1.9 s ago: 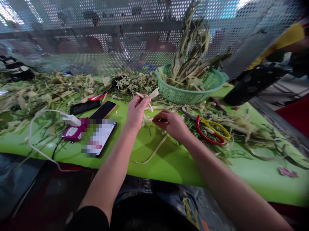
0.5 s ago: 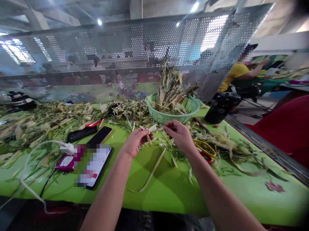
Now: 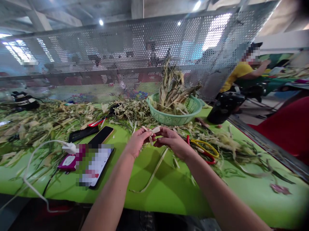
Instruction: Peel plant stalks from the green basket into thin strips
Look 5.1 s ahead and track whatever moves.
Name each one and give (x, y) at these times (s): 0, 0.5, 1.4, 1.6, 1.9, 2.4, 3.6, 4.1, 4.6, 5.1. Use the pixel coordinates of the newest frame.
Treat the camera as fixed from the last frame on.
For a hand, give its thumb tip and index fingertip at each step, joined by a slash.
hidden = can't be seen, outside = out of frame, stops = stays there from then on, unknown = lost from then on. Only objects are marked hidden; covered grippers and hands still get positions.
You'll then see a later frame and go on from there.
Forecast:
pale plant stalk piece: (153, 132) (153, 132) (164, 142) (155, 130) (153, 133) (162, 142) (155, 137) (151, 133) (156, 134) (152, 132)
left hand: (153, 131)/(152, 132) (153, 131)/(152, 132) (162, 141)/(161, 140) (155, 131)/(153, 132) (154, 131)/(151, 133) (162, 140)/(160, 141) (156, 141)/(155, 141) (153, 130)/(149, 131) (155, 138)/(155, 138) (153, 130)/(149, 131)
right hand: (156, 138)/(154, 132) (159, 132)/(161, 134) (162, 134)/(163, 134) (158, 135)/(160, 136) (156, 137)/(154, 139) (161, 133)/(162, 134) (159, 136)/(157, 138) (155, 136)/(154, 139) stops

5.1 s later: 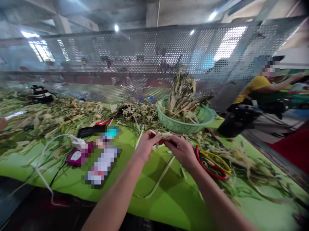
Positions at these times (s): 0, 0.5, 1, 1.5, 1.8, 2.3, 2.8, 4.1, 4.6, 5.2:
pale plant stalk piece: (161, 138) (167, 143) (163, 137) (168, 140) (167, 137) (162, 136) (168, 141) (158, 147) (159, 148) (160, 149)
left hand: (163, 136)/(158, 136) (170, 145)/(169, 142) (163, 135)/(159, 136) (168, 144)/(167, 142) (167, 139)/(162, 136) (161, 136)/(161, 136) (167, 146)/(169, 138) (155, 145)/(155, 146) (160, 143)/(157, 145) (157, 147)/(158, 145)
right hand: (164, 141)/(163, 143) (171, 139)/(169, 140) (166, 140)/(165, 144) (171, 140)/(167, 141) (169, 139)/(168, 141) (166, 141)/(165, 143) (171, 136)/(170, 138) (161, 148)/(161, 149) (163, 149)/(162, 150) (165, 147)/(165, 148)

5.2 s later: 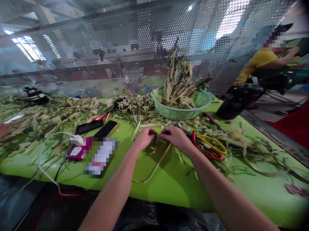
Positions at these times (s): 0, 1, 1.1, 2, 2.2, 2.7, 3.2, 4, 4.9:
right hand: (161, 135)/(161, 136) (161, 135)/(158, 134) (161, 135)/(159, 134) (160, 137)/(158, 133) (159, 136)/(158, 132) (159, 135)/(157, 131) (161, 133)/(157, 130) (162, 130)/(162, 128) (163, 130)/(162, 128)

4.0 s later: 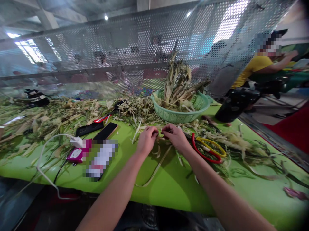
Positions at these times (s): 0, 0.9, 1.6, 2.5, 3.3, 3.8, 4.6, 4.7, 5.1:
pale plant stalk piece: (159, 136) (161, 136) (158, 135) (158, 134) (159, 135) (157, 132) (160, 129) stops
left hand: (156, 134)/(159, 134) (157, 134)/(160, 133) (153, 134)/(154, 135) (157, 127)/(156, 131) (160, 130)/(159, 131) (158, 127)/(155, 130) (162, 132)/(160, 130) stops
right hand: (162, 133)/(162, 131) (163, 132)/(162, 130) (168, 131)/(167, 132) (166, 131)/(167, 131) (160, 132)/(163, 130) (159, 134)/(163, 130) (163, 131)/(164, 123) (162, 130)/(163, 122) (166, 127)/(165, 127)

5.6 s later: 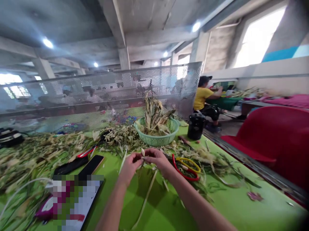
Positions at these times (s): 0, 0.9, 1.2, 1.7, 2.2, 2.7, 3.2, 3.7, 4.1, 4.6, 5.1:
left hand: (145, 158)/(144, 157) (142, 159)/(142, 157) (144, 160)/(142, 157) (142, 158)/(141, 157) (141, 157)/(139, 157) (143, 159)/(145, 156) (142, 156)/(143, 157) (138, 157)/(139, 158) (140, 160)/(141, 160) stops
right hand: (144, 158)/(143, 154) (144, 157)/(142, 152) (144, 155)/(145, 155) (143, 155)/(144, 155) (144, 157)/(144, 158) (143, 157)/(143, 157) (144, 156)/(144, 155) (144, 157)/(146, 160) (143, 156)/(145, 157) (142, 157)/(145, 158) (141, 158)/(144, 159)

